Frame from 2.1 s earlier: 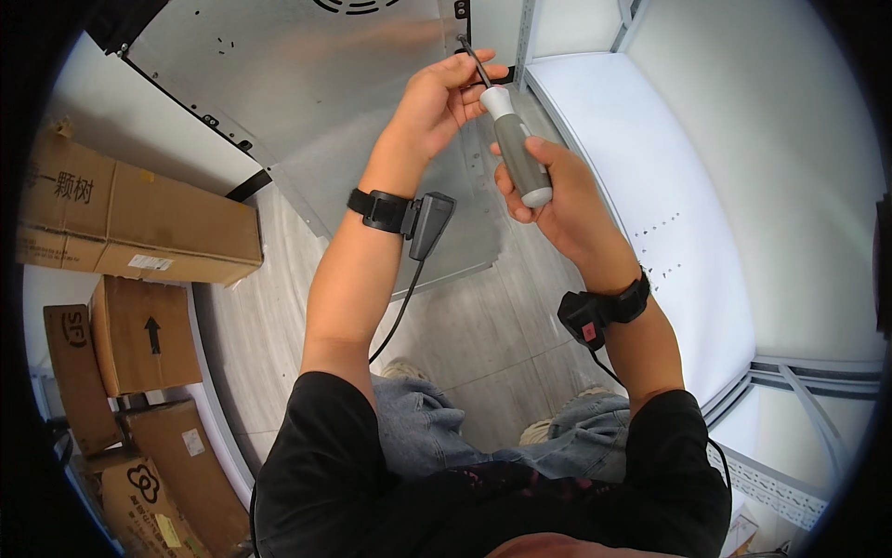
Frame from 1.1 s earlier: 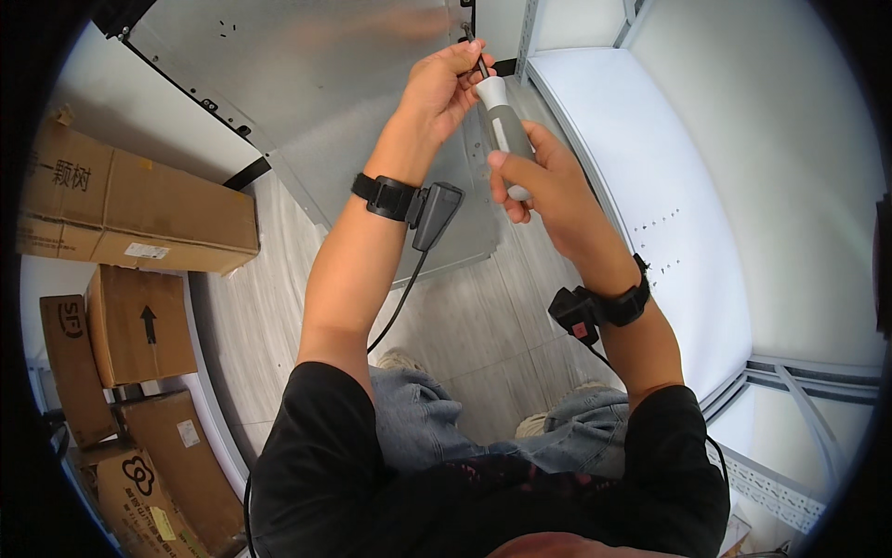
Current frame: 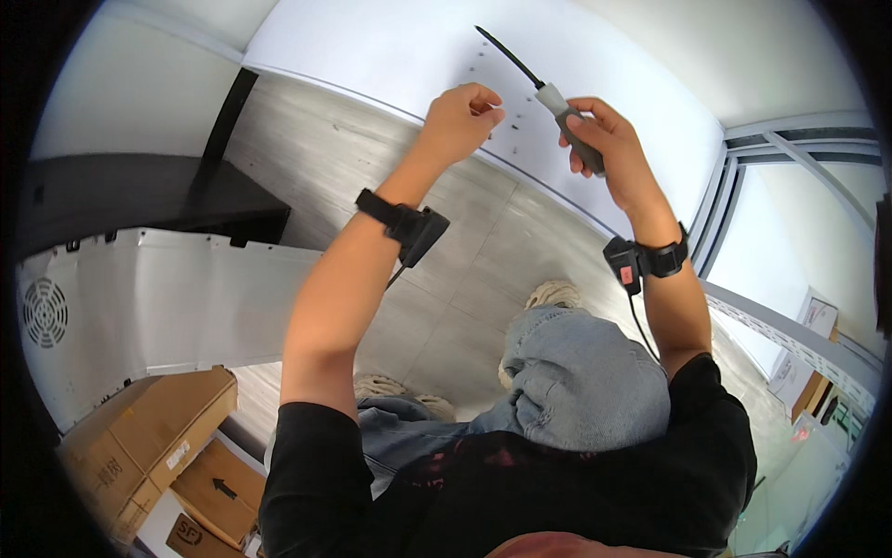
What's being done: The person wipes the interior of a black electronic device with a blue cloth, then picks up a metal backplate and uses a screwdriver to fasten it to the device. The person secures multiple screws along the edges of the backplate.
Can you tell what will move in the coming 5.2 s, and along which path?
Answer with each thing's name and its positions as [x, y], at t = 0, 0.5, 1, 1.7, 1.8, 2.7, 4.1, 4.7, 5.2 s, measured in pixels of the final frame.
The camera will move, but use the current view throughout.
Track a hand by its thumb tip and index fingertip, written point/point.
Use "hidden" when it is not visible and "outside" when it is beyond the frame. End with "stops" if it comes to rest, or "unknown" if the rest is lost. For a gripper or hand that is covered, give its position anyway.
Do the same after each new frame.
gray and white screwdriver: [557, 109] [586, 145] [536, 148] [343, 176] [303, 183] [183, 273] [220, 257] [179, 367] [220, 271]
small screw: hidden hidden [462, 89] [254, 184] [227, 196] [171, 242] [161, 216] [123, 343] [171, 214]
left hand: [502, 113]/[496, 103] [514, 101]/[505, 96] [447, 85]/[453, 85] [248, 187]/[250, 184] [222, 199]/[224, 196] [165, 245]/[170, 240] [159, 223]/[167, 213] [121, 348]/[123, 339] [169, 220]/[177, 211]
right hand: [571, 116]/[561, 111] [595, 154]/[588, 150] [548, 165]/[545, 151] [367, 188]/[365, 165] [327, 195]/[321, 168] [206, 280]/[191, 262] [240, 284]/[228, 249] [198, 384]/[187, 355] [246, 300]/[234, 273]

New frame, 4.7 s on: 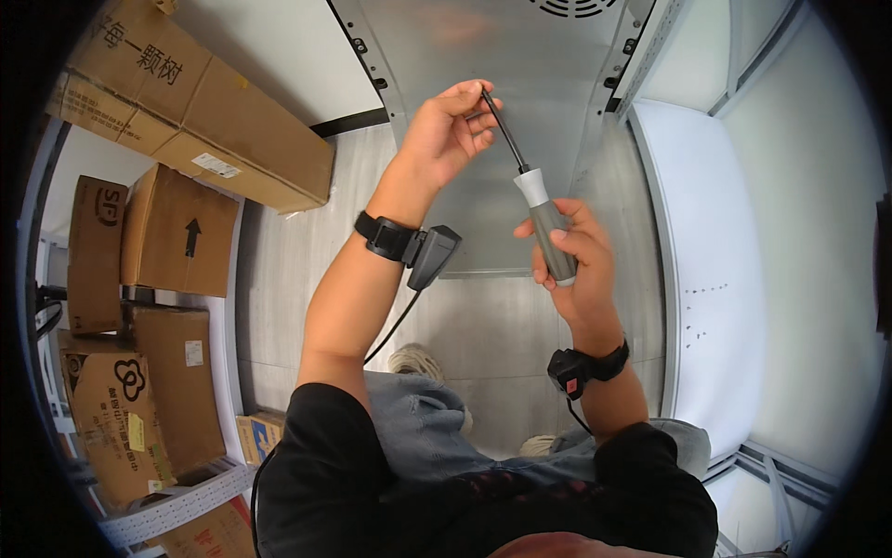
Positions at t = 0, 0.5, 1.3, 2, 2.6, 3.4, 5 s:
gray and white screwdriver: [535, 197] [607, 211] [609, 188] stops
small screw: [482, 86] [597, 127] [597, 108] [599, 109] [597, 111] [600, 111] [600, 119]
left hand: [474, 84]/[487, 87] [592, 125]/[601, 133] [591, 111]/[600, 121] [594, 119]/[601, 121] [594, 116]/[599, 119] [594, 117]/[601, 120] [595, 123]/[600, 125]
right hand: [551, 235]/[551, 205] [596, 244]/[614, 227] [600, 217]/[619, 202] [607, 208]/[618, 198] [616, 206]/[602, 208] [633, 202]/[597, 210] [615, 207]/[606, 216]

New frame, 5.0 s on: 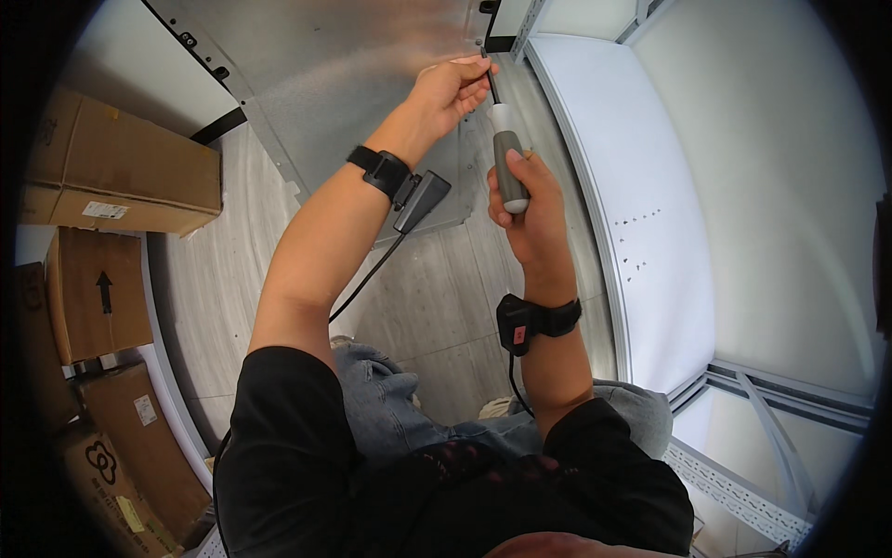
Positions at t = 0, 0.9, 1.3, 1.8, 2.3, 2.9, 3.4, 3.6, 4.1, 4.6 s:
gray and white screwdriver: [505, 137] [705, 228] [668, 279] [672, 275] [654, 240] [616, 258] [461, 262] [369, 253] [314, 236] [263, 254]
small screw: hidden hidden hidden [643, 203] [625, 162] [537, 170] [337, 74] [314, 48] [260, 44] [188, 68]
left hand: [482, 60]/[488, 62] [663, 169]/[657, 179] [643, 215]/[637, 201] [643, 202]/[639, 200] [621, 157]/[626, 164] [530, 161]/[542, 169] [323, 76]/[351, 77] [296, 50]/[326, 52] [290, 44]/[323, 44] [274, 61]/[313, 58]
right hand: [514, 150]/[505, 161] [714, 240]/[710, 252] [671, 290]/[664, 291] [673, 288]/[666, 287] [660, 262]/[654, 255] [633, 289]/[631, 268] [482, 336]/[521, 273] [380, 335]/[416, 280] [316, 318]/[347, 270] [287, 342]/[274, 291]

